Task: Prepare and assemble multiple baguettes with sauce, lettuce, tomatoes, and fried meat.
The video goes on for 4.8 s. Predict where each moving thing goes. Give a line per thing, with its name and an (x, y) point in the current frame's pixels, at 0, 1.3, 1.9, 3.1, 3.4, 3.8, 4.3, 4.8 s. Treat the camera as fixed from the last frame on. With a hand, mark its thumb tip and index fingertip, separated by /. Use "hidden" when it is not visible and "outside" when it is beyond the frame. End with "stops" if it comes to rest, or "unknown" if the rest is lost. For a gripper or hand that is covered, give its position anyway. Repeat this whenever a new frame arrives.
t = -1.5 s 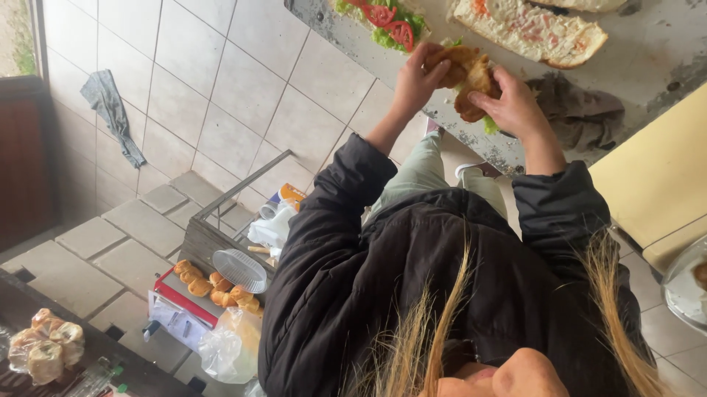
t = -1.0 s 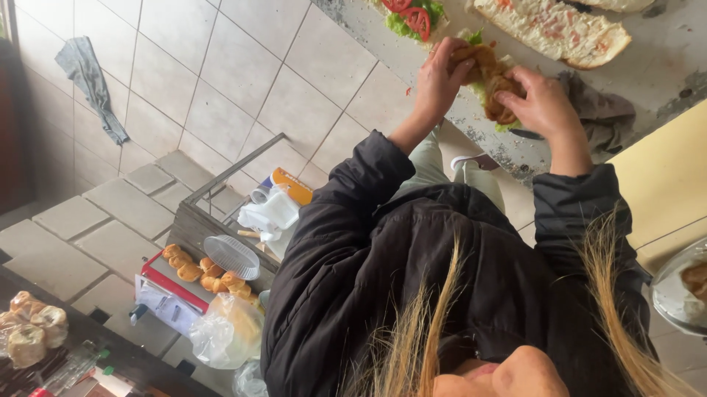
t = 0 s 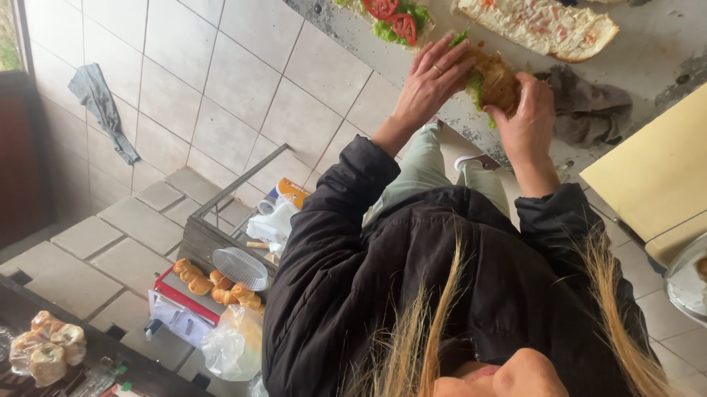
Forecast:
fried meat cutlet: (493, 77) (509, 75) (501, 64) (525, 56) (525, 55) (523, 54) (522, 72) (503, 92)
left hand: (465, 83)/(474, 54) (493, 79)/(502, 48) (492, 71)/(497, 42) (493, 78)/(504, 63) (489, 77)/(507, 64) (485, 75)/(508, 63) (482, 83)/(495, 74) (480, 93)/(492, 88)
right hand: (487, 108)/(516, 79) (509, 72)/(525, 59) (501, 48)/(516, 40) (527, 49)/(526, 47) (523, 60)/(525, 46) (523, 60)/(527, 45) (528, 76)/(530, 66) (506, 119)/(535, 111)

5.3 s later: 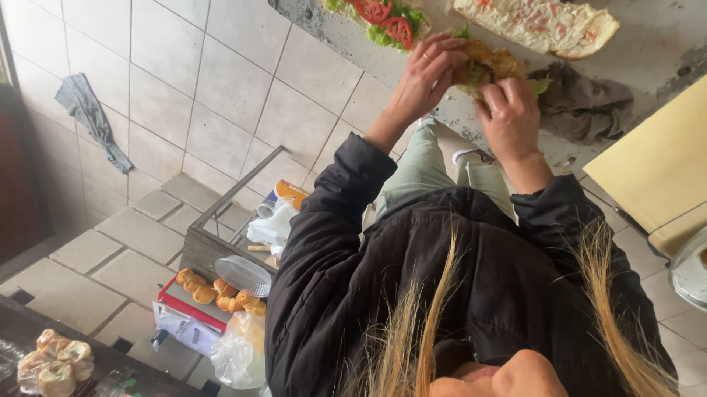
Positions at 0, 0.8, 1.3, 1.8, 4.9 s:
fried meat cutlet: (489, 61) (500, 68) (498, 66) (497, 69) outside
left hand: (451, 68)/(462, 53) (479, 106)/(504, 65) (471, 109)/(497, 75) (473, 104)/(495, 67) outside
right hand: (473, 104)/(482, 93) (502, 99)/(534, 78) (511, 106)/(531, 89) (507, 106)/(523, 76) unknown

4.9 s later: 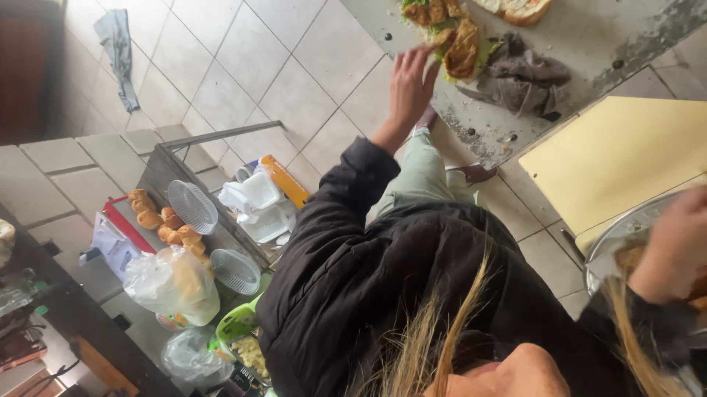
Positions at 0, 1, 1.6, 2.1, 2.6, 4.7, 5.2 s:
fried meat cutlet: (454, 35) (468, 45) (477, 33) (473, 34) (472, 36) (485, 7) (485, 7)
baguette top half with sauce: (508, 6) (508, 6) (508, 6) (508, 6) (508, 6) (523, 22) (480, 42)
left hand: (440, 70)/(439, 53) (454, 78)/(477, 31) (457, 84)/(477, 29) (460, 81)/(486, 37) (446, 84)/(475, 36) unknown

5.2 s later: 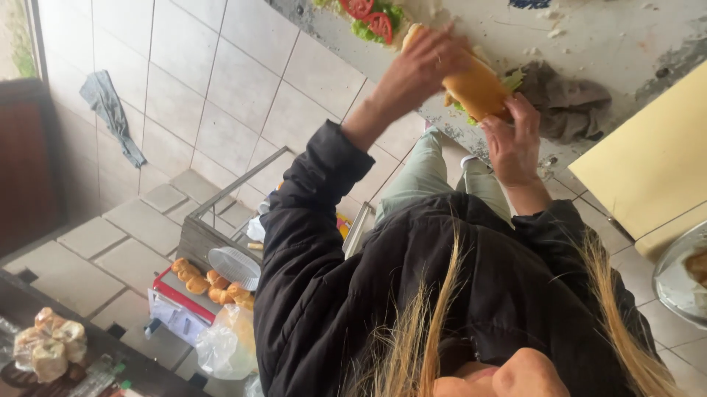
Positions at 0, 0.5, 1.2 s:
baguette top half with sauce: (462, 75) (457, 81) (480, 66)
baguette bottom half with lettuce and tomato: (461, 108) (461, 108) (483, 77)
dark grey-brown rag: (563, 103) (552, 77) (586, 85)
left hand: (442, 82)/(465, 56) (442, 109)/(464, 78) (469, 77)/(493, 51)
right hand: (482, 126)/(487, 121) (561, 112)/(563, 91) (529, 94)/(538, 84)

